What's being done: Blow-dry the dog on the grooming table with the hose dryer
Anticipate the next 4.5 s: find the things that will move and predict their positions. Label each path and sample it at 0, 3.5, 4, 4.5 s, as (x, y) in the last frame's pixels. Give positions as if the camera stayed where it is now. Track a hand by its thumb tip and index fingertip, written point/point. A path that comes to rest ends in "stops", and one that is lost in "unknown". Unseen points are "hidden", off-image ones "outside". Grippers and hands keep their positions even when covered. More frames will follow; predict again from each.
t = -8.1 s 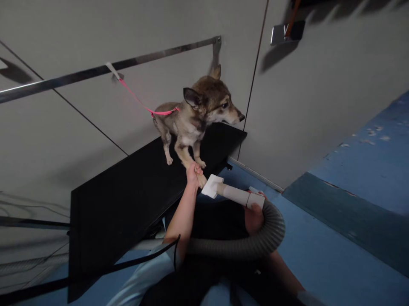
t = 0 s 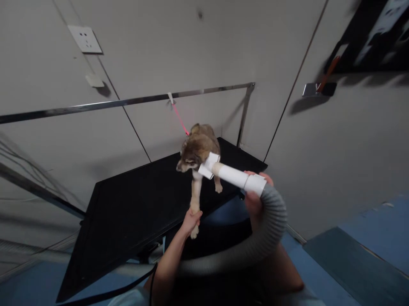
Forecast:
grey dryer hose with white nozzle: (256, 184) (173, 200) (135, 233) (152, 206)
brown and tan puppy: (202, 151) (79, 215) (76, 219) (73, 224)
left hand: (206, 209)/(199, 211) (145, 189)/(146, 189) unknown
right hand: (247, 189)/(257, 175) (166, 212)/(168, 192) (134, 240)/(119, 243) (144, 221)/(147, 200)

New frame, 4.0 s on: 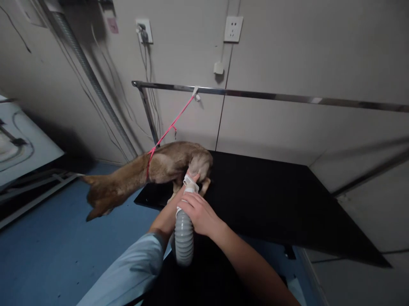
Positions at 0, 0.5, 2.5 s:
grey dryer hose with white nozzle: (185, 208) (206, 198) (232, 212)
brown and tan puppy: (160, 166) (158, 167) (140, 166)
right hand: (182, 213)/(174, 207) (195, 204)/(206, 190) (233, 208)/(235, 207)

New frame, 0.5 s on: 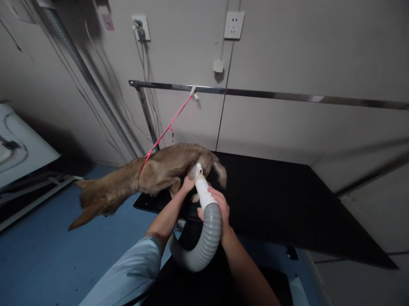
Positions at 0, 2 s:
grey dryer hose with white nozzle: (208, 202) (234, 214)
brown and tan puppy: (157, 170) (138, 169)
right hand: (197, 209)/(208, 194) (235, 210)/(237, 209)

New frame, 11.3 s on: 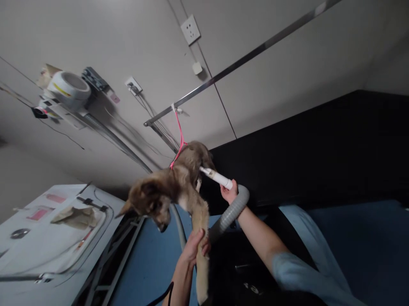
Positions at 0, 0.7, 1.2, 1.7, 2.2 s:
grey dryer hose with white nozzle: (230, 185) (252, 192) (248, 194) (249, 199) (242, 174)
brown and tan puppy: (179, 180) (195, 163) (201, 161) (202, 162) (198, 165)
left hand: (204, 226)/(202, 239) (203, 213)/(197, 219) (203, 211)/(199, 218) (202, 211)/(199, 220) (205, 217)/(204, 222)
right hand: (231, 179)/(228, 181) (253, 187)/(251, 186) (237, 200)/(248, 186) (235, 206)/(249, 186) (230, 193)/(239, 173)

